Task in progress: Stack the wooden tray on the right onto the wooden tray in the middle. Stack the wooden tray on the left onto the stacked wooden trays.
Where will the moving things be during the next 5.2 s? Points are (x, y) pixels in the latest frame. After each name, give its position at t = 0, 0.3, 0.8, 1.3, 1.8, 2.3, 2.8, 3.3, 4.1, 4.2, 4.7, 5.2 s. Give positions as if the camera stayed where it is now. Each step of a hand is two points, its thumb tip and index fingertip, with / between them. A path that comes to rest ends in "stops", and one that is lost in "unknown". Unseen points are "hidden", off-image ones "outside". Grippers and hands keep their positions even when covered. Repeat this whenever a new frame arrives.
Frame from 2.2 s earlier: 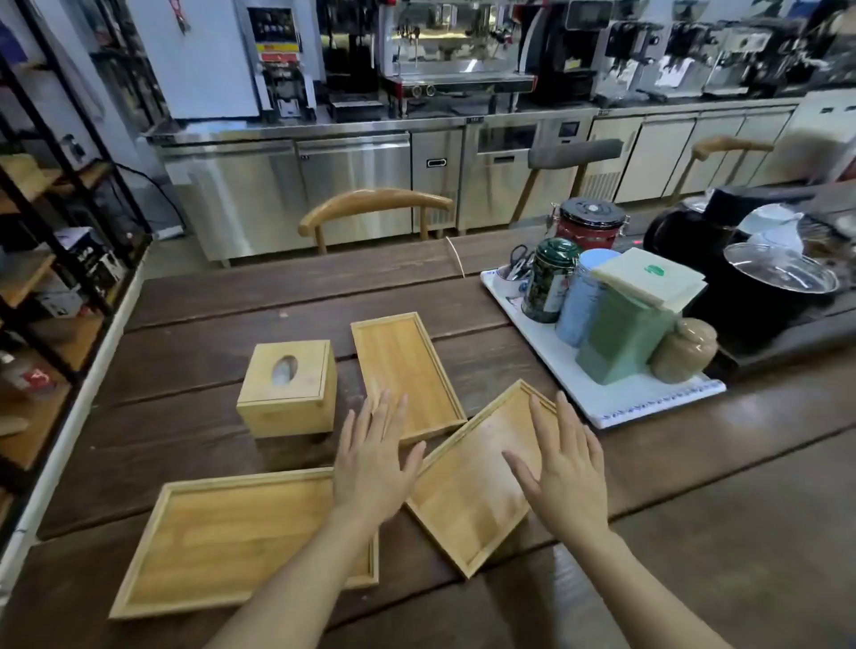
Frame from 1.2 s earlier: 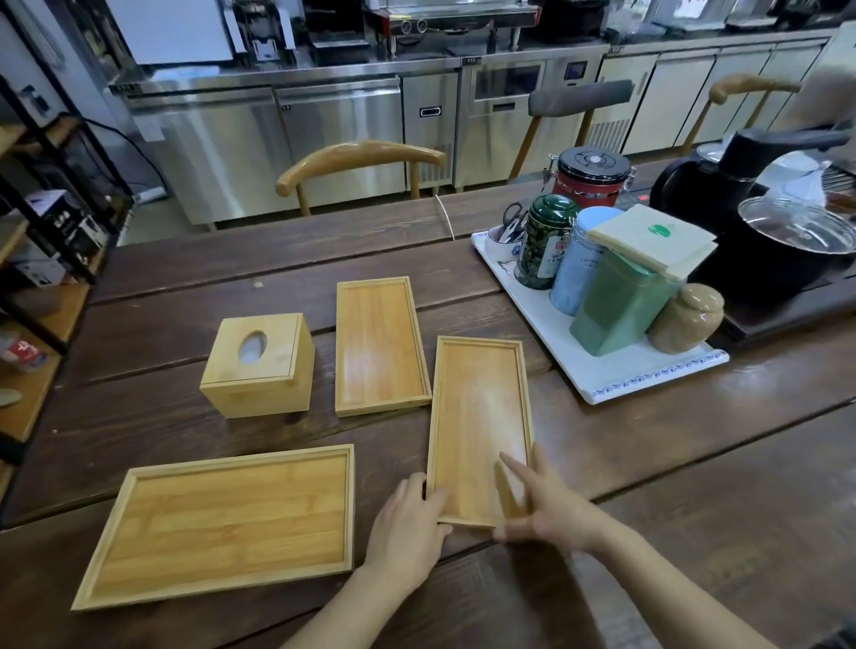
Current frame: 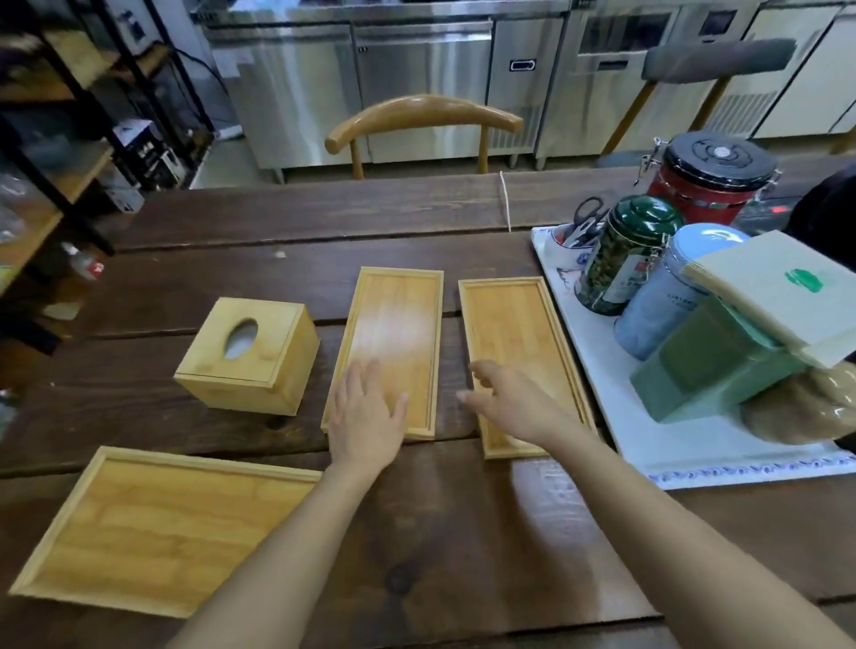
rectangular wooden tray: (391, 347) (391, 347) (439, 321) (527, 354) (525, 355) (526, 357) (526, 357) (526, 357) (526, 357) (526, 357) hidden hidden
rectangular wooden tray: (171, 533) (171, 533) (171, 533) (171, 533) (171, 533) (171, 533) (171, 533) (202, 556) (289, 381) (364, 372) (540, 349) (531, 349)
left hand: (405, 386)/(371, 351) (365, 400)/(341, 383) (393, 365)/(401, 375) (485, 409)/(468, 379) (489, 399)/(484, 377) (388, 389)/(374, 374) (194, 560)/(101, 579) (130, 594)/(104, 601) (223, 407)/(223, 367) (308, 392)/(305, 354) (496, 359)/(472, 336) (491, 357)/(469, 337)
right hand: (456, 390)/(466, 357) (389, 400)/(418, 369) (494, 351)/(488, 358) (596, 390)/(591, 403) (585, 390)/(583, 387) (505, 357)/(508, 341) (251, 505)/(268, 447) (210, 517)/(267, 483) (351, 361)/(356, 354) (423, 370)/(416, 356) (596, 357)/(596, 365) (577, 354)/(570, 354)

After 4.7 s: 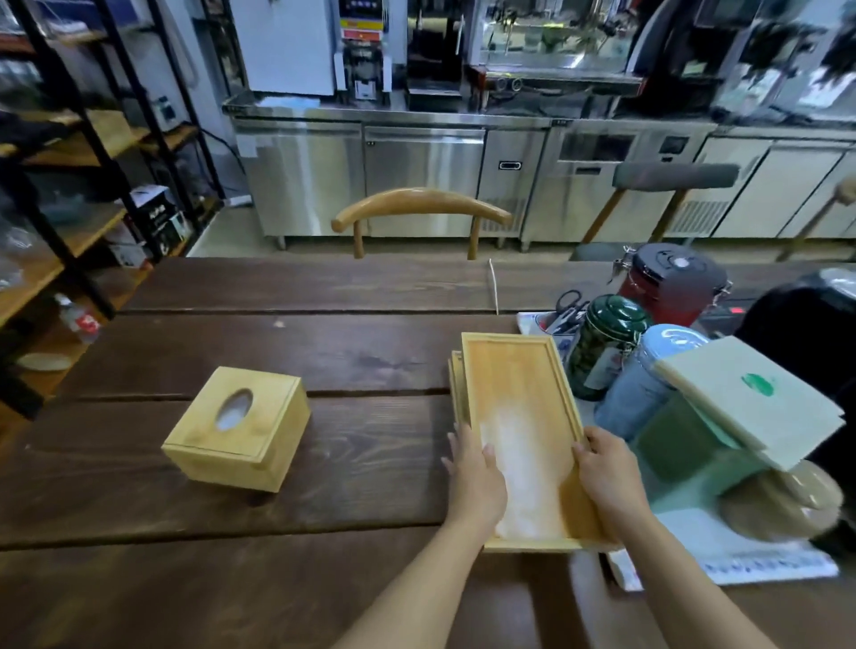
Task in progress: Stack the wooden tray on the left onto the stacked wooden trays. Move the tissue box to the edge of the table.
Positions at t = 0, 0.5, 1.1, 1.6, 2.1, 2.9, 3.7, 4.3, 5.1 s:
rectangular wooden tray: (527, 434) (518, 433) (516, 433) (518, 433) (519, 433) (516, 432) (515, 431) (508, 429) (508, 429)
left hand: (485, 441)/(462, 416) (479, 438)/(458, 416) (478, 441)/(464, 417) (474, 396)/(467, 376) (475, 390)/(457, 374) (479, 434)/(456, 406) (490, 466)/(460, 431) (306, 432)/(285, 392) (205, 416)/(215, 420)
right hand: (580, 444)/(580, 451) (562, 439)/(556, 438) (559, 441)/(562, 424) (539, 399)/(535, 399) (536, 388)/(531, 384) (551, 427)/(540, 413) (550, 455)/(552, 427) (408, 422)/(431, 385) (229, 431)/(279, 382)

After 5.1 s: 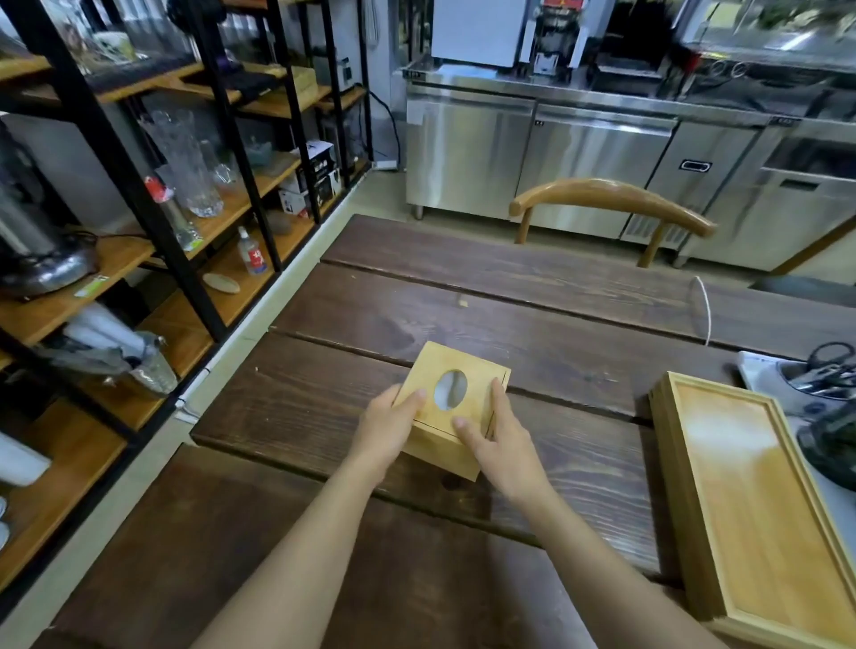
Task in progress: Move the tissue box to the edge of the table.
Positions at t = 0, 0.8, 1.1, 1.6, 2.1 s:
wooden tissue box: (451, 405) (312, 511) outside outside outside
left hand: (422, 388)/(426, 393) (281, 492)/(244, 479) outside/(24, 635) outside outside
right hand: (453, 413)/(494, 372) (311, 503)/(350, 464) outside/(175, 566) outside outside

